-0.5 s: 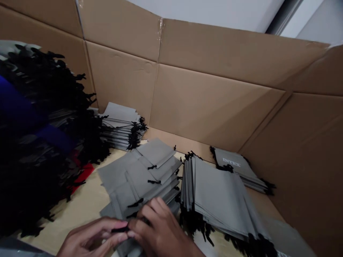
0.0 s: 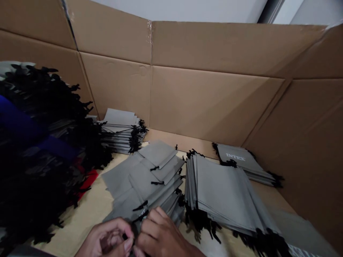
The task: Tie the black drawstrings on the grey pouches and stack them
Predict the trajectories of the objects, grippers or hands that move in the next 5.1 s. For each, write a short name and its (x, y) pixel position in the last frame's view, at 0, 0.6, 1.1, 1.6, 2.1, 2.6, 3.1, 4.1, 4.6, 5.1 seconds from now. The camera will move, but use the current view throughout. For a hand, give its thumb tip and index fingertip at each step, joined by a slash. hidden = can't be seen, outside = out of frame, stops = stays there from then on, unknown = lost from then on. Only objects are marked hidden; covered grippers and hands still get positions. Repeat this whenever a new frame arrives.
black drawstring of a grey pouch: (133, 238) (132, 230) (128, 249) (129, 256) (132, 247) (133, 238) (133, 237) (134, 242) (135, 245) (136, 253)
right hand: (134, 246)/(138, 247) (136, 246)/(142, 244) (148, 225)/(142, 217) outside/(142, 249) (141, 252)/(136, 244) (144, 244)/(139, 241) (141, 242)/(139, 238) (143, 245)/(141, 241) (143, 250)/(141, 244) (147, 255)/(141, 251)

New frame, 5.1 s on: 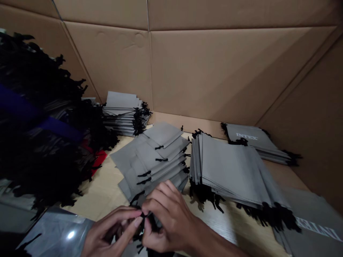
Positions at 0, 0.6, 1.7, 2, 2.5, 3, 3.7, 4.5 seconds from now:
black drawstring of a grey pouch: (143, 216) (140, 224) (143, 221) (142, 223) (140, 224) (140, 212) (135, 214) (133, 213)
left hand: (138, 219)/(137, 218) (135, 222)/(139, 225) (137, 221)/(138, 223) (134, 223)/(137, 224) (141, 226)/(136, 226) (142, 203)/(141, 212) (133, 220)/(129, 212) (128, 219)/(121, 226)
right hand: (152, 218)/(145, 215) (149, 225)/(143, 220) (153, 222)/(145, 217) (154, 225)/(144, 220) (151, 226)/(143, 221) (148, 213)/(141, 210) (143, 210)/(139, 208) (143, 210)/(139, 209)

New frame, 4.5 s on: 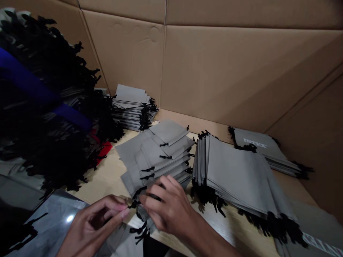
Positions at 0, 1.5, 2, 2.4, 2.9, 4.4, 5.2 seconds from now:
black drawstring of a grey pouch: (135, 204) (135, 202) (137, 201) (135, 204) (133, 204) (137, 201) (140, 210)
left hand: (129, 209)/(123, 215) (125, 208)/(123, 206) (134, 207)/(128, 197) (129, 208)/(124, 203) (126, 208)/(129, 201) (137, 202)/(132, 200) (135, 208)/(136, 213)
right hand: (145, 202)/(141, 201) (148, 203)/(143, 203) (146, 202)/(143, 198) (146, 204)/(143, 204) (138, 210)/(139, 205) (144, 204)/(143, 203) (148, 210)/(147, 215)

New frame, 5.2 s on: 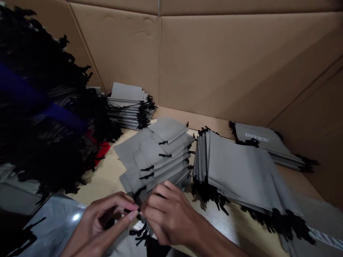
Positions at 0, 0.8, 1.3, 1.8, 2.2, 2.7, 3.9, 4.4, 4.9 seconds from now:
black drawstring of a grey pouch: (139, 211) (136, 201) (133, 203) (136, 211) (140, 215) (148, 199) (140, 215) stops
black drawstring of a grey pouch: hidden hidden hidden hidden hidden hidden (140, 233) (148, 230) (146, 211)
left hand: (134, 210)/(135, 214) (135, 207)/(141, 201) (128, 206)/(129, 207) (128, 220)/(136, 210) (140, 215)/(130, 234) (139, 208)/(129, 225) unknown
right hand: (148, 211)/(147, 217) (144, 209)/(147, 208) (142, 210)/(144, 204) (137, 219)/(142, 215) (142, 225)/(146, 229) (145, 216)/(147, 211) (153, 219)/(160, 219) (156, 217)/(157, 217) (154, 214)/(151, 210)

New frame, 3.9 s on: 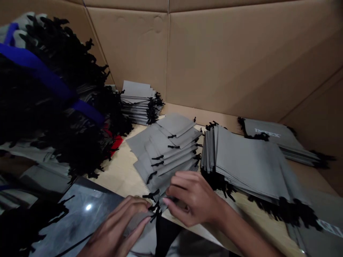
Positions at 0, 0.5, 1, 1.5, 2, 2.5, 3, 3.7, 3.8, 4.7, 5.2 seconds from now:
black drawstring of a grey pouch: (154, 209) (161, 208) (159, 192) (161, 193) (161, 194) (160, 190) (160, 194) stops
right hand: (165, 199)/(171, 199) (168, 196)/(169, 198) (166, 194)/(164, 190) (169, 194)/(166, 190) (170, 196)/(165, 196) (167, 191)/(165, 188) (168, 196)/(164, 193) (170, 197)/(163, 196) (170, 196)/(162, 196) (173, 189)/(166, 189) (164, 198)/(157, 192)

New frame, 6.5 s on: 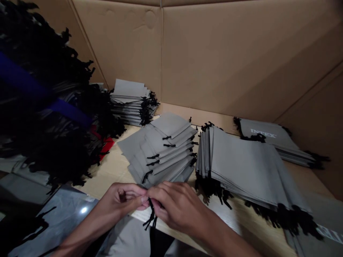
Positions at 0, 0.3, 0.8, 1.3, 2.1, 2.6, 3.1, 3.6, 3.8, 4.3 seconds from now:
black drawstring of a grey pouch: (151, 202) (150, 200) (152, 197) (150, 196) (150, 204) (151, 202) (149, 204) (145, 206) (145, 207) (147, 205)
left hand: (152, 204)/(150, 202) (149, 196)/(150, 195) (151, 195)/(152, 196) (143, 200)/(145, 203) (143, 204)/(149, 204) (145, 204)/(149, 200) (144, 202)/(142, 207) (136, 202)/(144, 197) (133, 206)/(144, 197) (139, 207)/(145, 203)
right hand: (155, 199)/(148, 197) (158, 195)/(150, 201) (156, 203)/(152, 204) (154, 208)/(148, 208) (155, 211)/(148, 212) (157, 208)/(152, 213) (152, 211)/(147, 214) (147, 216)/(147, 219) (148, 215)/(145, 216) (152, 211)/(148, 213)

